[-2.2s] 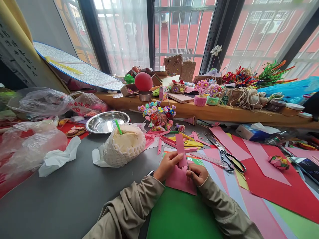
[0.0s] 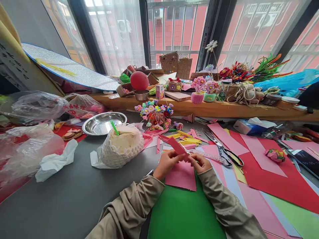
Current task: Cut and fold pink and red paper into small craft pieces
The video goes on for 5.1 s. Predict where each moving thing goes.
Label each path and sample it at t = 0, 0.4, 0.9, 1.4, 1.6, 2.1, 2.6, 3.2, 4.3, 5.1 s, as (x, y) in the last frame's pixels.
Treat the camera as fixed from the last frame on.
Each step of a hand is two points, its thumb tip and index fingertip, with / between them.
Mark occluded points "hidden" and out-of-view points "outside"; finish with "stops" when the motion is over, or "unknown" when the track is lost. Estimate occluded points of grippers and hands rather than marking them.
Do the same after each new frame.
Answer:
small folded pink paper: (178, 148) (179, 152) (176, 150) (177, 147) (175, 149) (176, 148) (182, 161) (186, 173) stops
left hand: (185, 155)/(186, 158) (181, 150)/(180, 156) (171, 144)/(172, 150) (176, 147)/(176, 151) (179, 147)/(178, 151) (182, 152)/(183, 151) (181, 153)/(179, 159) (185, 158)/(183, 164) (183, 154)/(180, 162) (184, 155)/(180, 163)
right hand: (188, 157)/(187, 161) (189, 157)/(189, 160) (188, 157)/(189, 160) (189, 156)/(189, 159) (187, 160)/(186, 163) (186, 160)/(185, 162) (188, 159)/(187, 164) (188, 158)/(189, 156) (190, 161)/(184, 155) (189, 159)/(185, 156)

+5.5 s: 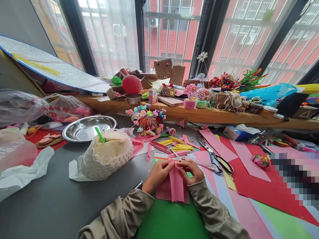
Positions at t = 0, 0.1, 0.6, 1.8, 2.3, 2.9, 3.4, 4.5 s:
left hand: (175, 162)/(169, 171) (175, 163)/(170, 172) (177, 165)/(176, 170) (179, 171)/(177, 177) (179, 170)/(177, 177) (180, 171)/(174, 178) (180, 171)/(179, 176) (180, 172)/(175, 177)
right hand: (180, 168)/(177, 165) (179, 168)/(177, 165) (179, 168)/(178, 166) (179, 168)/(180, 167) (181, 166)/(181, 166) (181, 166)/(184, 172) stops

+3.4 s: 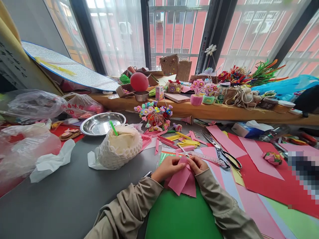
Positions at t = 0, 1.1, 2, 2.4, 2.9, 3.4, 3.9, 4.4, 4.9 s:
small folded pink paper: (180, 177) (181, 178) (191, 147) (183, 150) (180, 150) (188, 149) stops
left hand: (187, 165)/(185, 169) (187, 165)/(181, 170) (182, 153)/(184, 154) (184, 158)/(183, 163) (182, 156)/(182, 159) (183, 156)/(181, 160) (185, 158)/(184, 164) (187, 161)/(182, 164) (187, 163)/(187, 164)
right hand: (188, 160)/(189, 165) (188, 160)/(189, 165) (196, 154)/(199, 157) (189, 160)/(190, 165) (191, 162)/(188, 153) (184, 164)/(182, 162) (187, 160)/(187, 161) (188, 160)/(192, 155) (189, 159)/(188, 163)

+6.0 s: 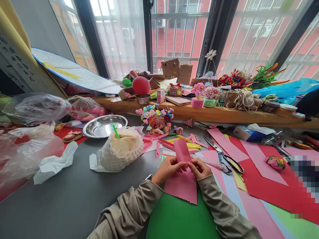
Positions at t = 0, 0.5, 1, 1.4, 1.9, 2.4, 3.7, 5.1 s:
small folded pink paper: (182, 152) (180, 154) (179, 157) (179, 157) (179, 158) (180, 158) (183, 156) (183, 155)

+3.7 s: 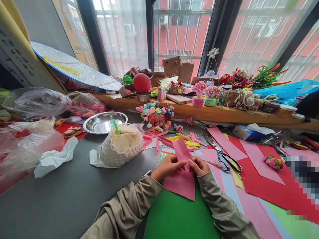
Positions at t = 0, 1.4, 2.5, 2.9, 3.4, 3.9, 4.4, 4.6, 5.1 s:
small folded pink paper: (182, 153) (182, 152) (182, 152) (181, 152) (181, 153) (177, 151) (176, 152) (176, 153) (178, 154)
left hand: (187, 162)/(186, 166) (187, 162)/(186, 167) (187, 162)/(187, 166) (187, 163)/(187, 167) (186, 162)/(187, 165) (185, 159)/(182, 162) (185, 160)/(181, 164) (185, 160)/(180, 164) (187, 164)/(184, 165)
right hand: (189, 160)/(190, 165) (189, 160)/(190, 166) (187, 160)/(191, 167) (189, 159)/(190, 166) (188, 159)/(190, 167) (185, 163)/(185, 169) (185, 163)/(185, 170) (186, 162)/(185, 171) (188, 160)/(188, 165)

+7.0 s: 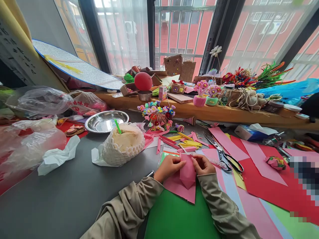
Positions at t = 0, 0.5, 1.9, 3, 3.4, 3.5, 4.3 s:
left hand: (188, 163)/(178, 170) (184, 156)/(182, 165) (185, 157)/(184, 165) (187, 162)/(184, 167) (188, 163)/(186, 166) (188, 163)/(187, 167) (189, 167)/(184, 172)
right hand: (192, 160)/(193, 159) (192, 164)/(187, 158) (188, 161)/(189, 165) (190, 161)/(191, 165) stops

